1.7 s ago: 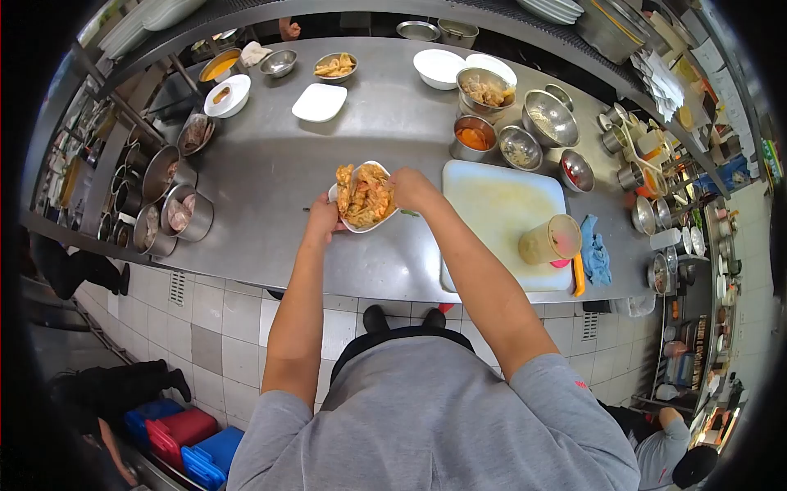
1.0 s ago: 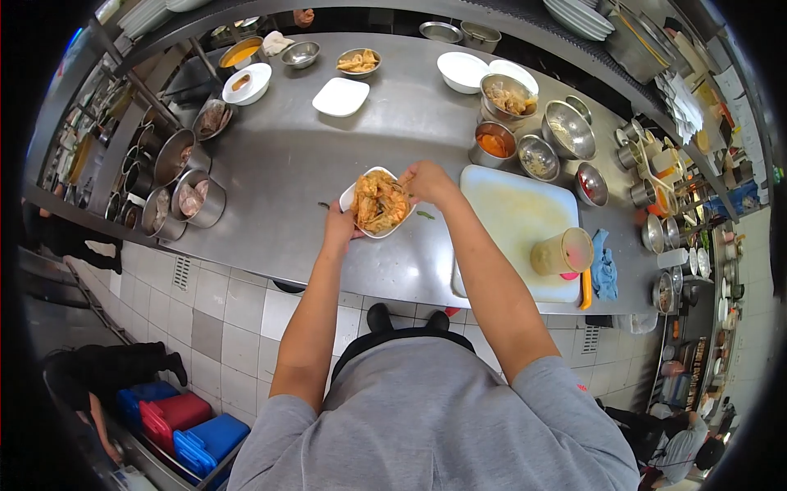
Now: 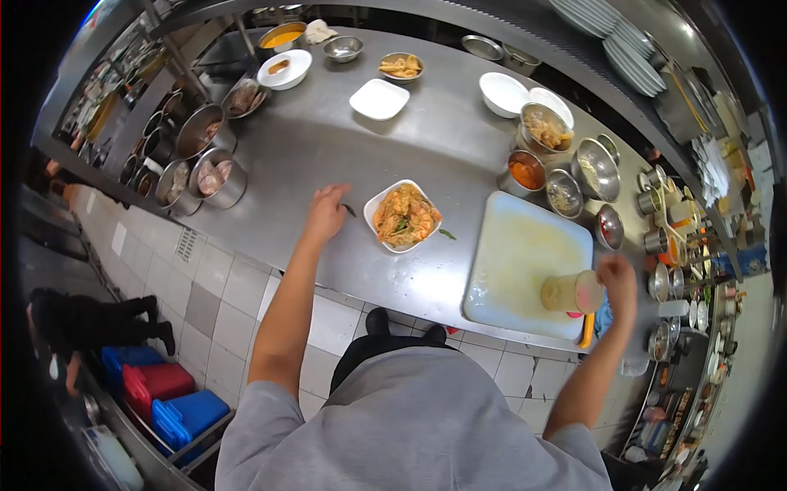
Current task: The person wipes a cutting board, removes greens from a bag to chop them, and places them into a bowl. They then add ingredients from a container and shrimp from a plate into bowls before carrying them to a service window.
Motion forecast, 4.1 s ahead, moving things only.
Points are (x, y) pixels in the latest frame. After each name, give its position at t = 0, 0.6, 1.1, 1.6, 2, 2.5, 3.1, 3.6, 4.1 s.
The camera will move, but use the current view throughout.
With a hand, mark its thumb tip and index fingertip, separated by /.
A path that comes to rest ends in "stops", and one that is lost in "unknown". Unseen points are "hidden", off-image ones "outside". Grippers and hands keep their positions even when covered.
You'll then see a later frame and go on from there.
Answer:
white square bowl of fried shrimp: (402, 216) (402, 216) (402, 216) (402, 216) (402, 216) (402, 216) (402, 219) (401, 232) (422, 269)
left hand: (340, 205)/(348, 186) (396, 234)/(396, 228) (369, 248)/(367, 240) (348, 268)/(348, 259) (351, 263)/(351, 253) (357, 263)/(356, 253) (393, 247)/(377, 236) (396, 259)/(383, 244) (406, 297)/(399, 277)
right hand: (602, 268)/(600, 265) (567, 297)/(569, 293) (567, 291)/(569, 289) (570, 295)/(573, 289) (599, 285)/(598, 280) (428, 212)/(420, 205) (394, 195)/(384, 197) (418, 200)/(405, 202) (460, 251)/(453, 242)

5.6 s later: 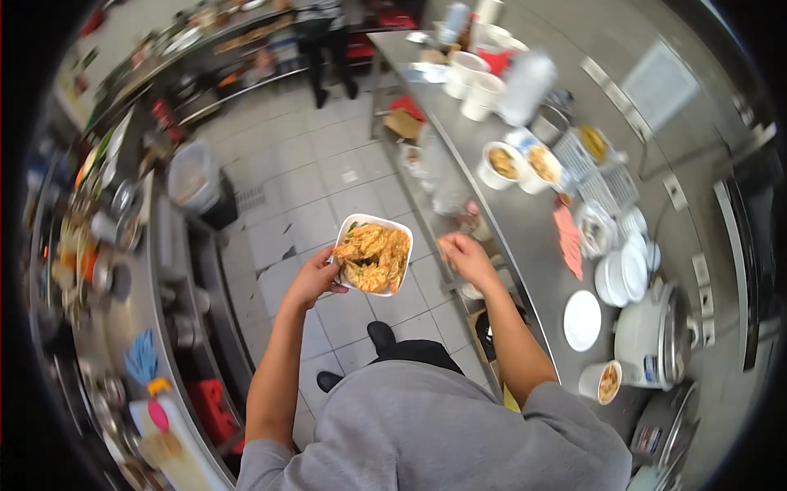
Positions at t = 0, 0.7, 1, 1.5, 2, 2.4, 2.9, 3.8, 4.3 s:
white square bowl of fried shrimp: (374, 255) (529, 210) (527, 215) hidden hidden hidden hidden hidden hidden
pink round lid: (159, 415) (159, 415) (159, 415) (159, 415) (162, 428) (149, 463) (121, 444) hidden hidden
left hand: (341, 267)/(348, 248) (507, 216)/(507, 215) (406, 260)/(404, 265) (219, 437)/(212, 434) (160, 463)/(158, 478) (152, 445)/(154, 473) (134, 426)/(136, 452) unknown
right hand: (442, 244)/(440, 247) (477, 320)/(479, 318) (442, 289)/(447, 288) (242, 317)/(219, 311) (164, 430)/(150, 434) (156, 462)/(145, 469) (131, 442)/(110, 444) (118, 322)/(110, 319) (133, 359)/(130, 365)

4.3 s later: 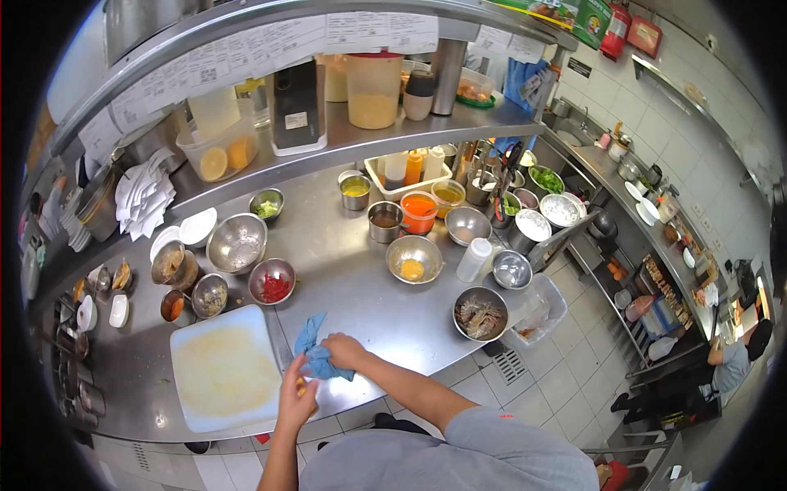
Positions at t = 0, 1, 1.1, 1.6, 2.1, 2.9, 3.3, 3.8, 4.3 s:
blue cloth: (320, 352) (228, 358) (223, 361) (145, 356) (162, 445) (159, 434) (152, 378) (149, 394) (152, 398)
left hand: (317, 384)/(303, 358) (194, 484)/(184, 473) (190, 489)/(181, 479) outside outside (90, 416)/(87, 410) unknown
right hand: (332, 360)/(322, 349) (223, 377)/(217, 361) (213, 376)/(208, 362) (137, 362)/(133, 351) (152, 440)/(144, 433) (147, 427)/(141, 429) (148, 398)/(143, 387) (143, 411)/(140, 403) (142, 405)/(139, 394)

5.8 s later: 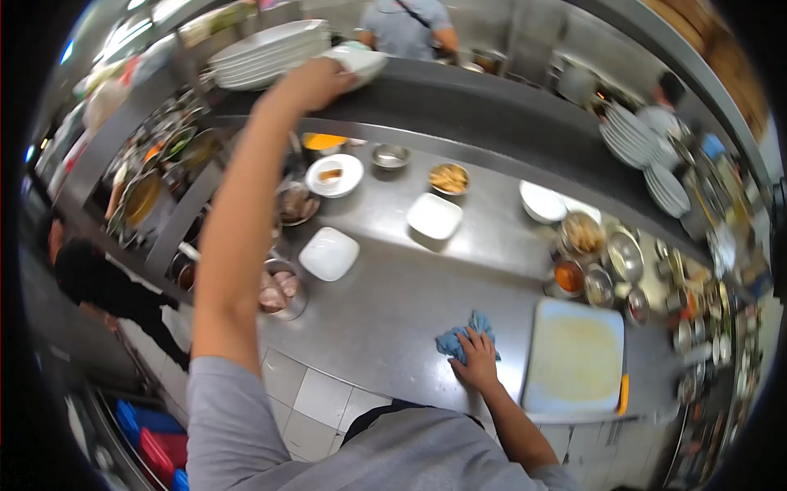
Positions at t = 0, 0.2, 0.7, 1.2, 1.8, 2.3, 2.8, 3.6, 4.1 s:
blue cloth: (466, 340) (471, 343) (482, 351) hidden hidden hidden hidden hidden (485, 352)
empty white square bowl: (355, 64) (350, 64) (435, 120) (666, 444) (682, 461) (712, 439) (738, 383) (744, 353) hidden
left hand: (352, 79)/(337, 75) (341, 62)/(329, 59) (367, 183)/(368, 155) (641, 463)/(655, 461) (671, 465)/(675, 464) (717, 432)/(719, 428) (725, 387)/(725, 386) (682, 452)/(679, 455) outside
right hand: (452, 362)/(460, 336) (467, 362)/(474, 340) (510, 377)/(517, 355) (635, 467)/(632, 462) (667, 477)/(664, 474) (701, 452)/(700, 452) (732, 392)/(731, 391) (739, 363)/(736, 361) (680, 442)/(676, 442)

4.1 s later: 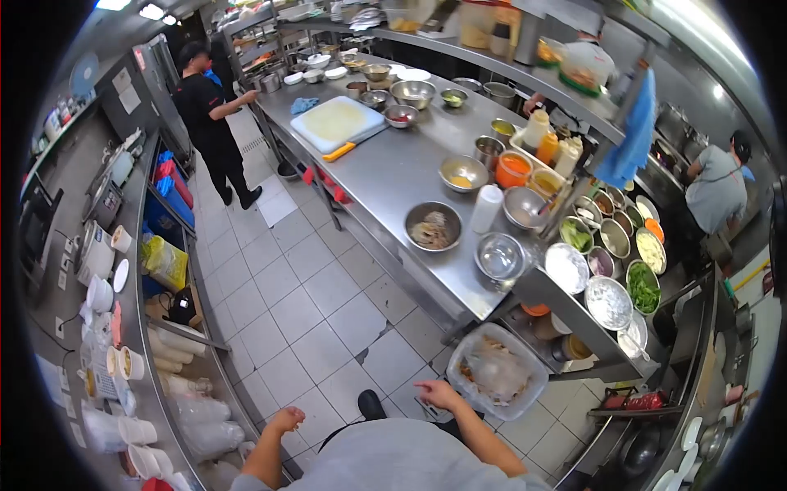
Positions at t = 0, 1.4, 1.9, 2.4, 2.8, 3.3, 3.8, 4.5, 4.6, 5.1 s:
blue cloth: (304, 106) (304, 106) (268, 115) (337, 104) (395, 159) (382, 229) (397, 165) stops
left hand: (303, 417)/(303, 416) (295, 108)/(297, 102) (271, 112)/(272, 110) (297, 78)/(313, 78) (313, 119)/(322, 121) (315, 140)/(324, 144) (291, 155)/(297, 159) (295, 158)/(301, 161) stops
right hand: (421, 392)/(415, 381) (293, 163)/(297, 163) (282, 145)/(290, 142) (316, 92)/(332, 90) (370, 147)/(383, 144) (360, 214)/(372, 212) (474, 34)/(485, 41) outside outside/(530, 16) (564, 14)/(574, 18)

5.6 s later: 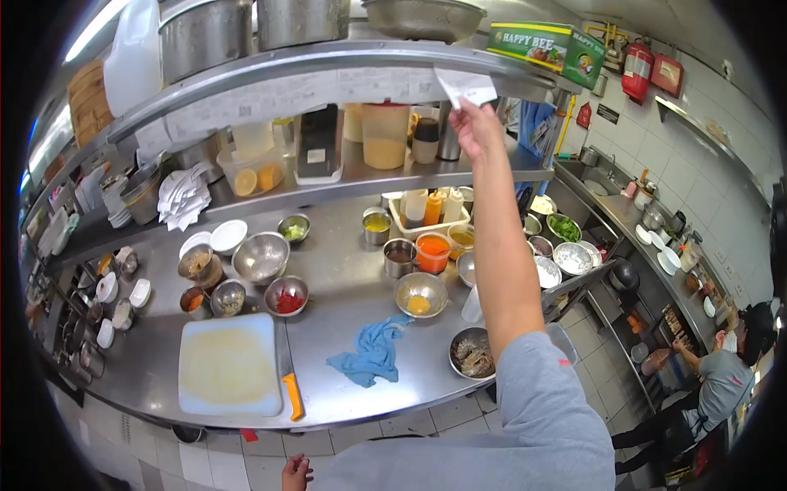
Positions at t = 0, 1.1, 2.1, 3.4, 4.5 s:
empty white square bowl: hidden (52, 250) hidden (342, 257) (342, 257)
paper order ticket: (466, 87) hidden (425, 83) hidden hidden
left hand: (306, 459)/(305, 454) (67, 281)/(61, 273) unknown
right hand: (462, 98)/(467, 93) (231, 358)/(228, 349) unknown

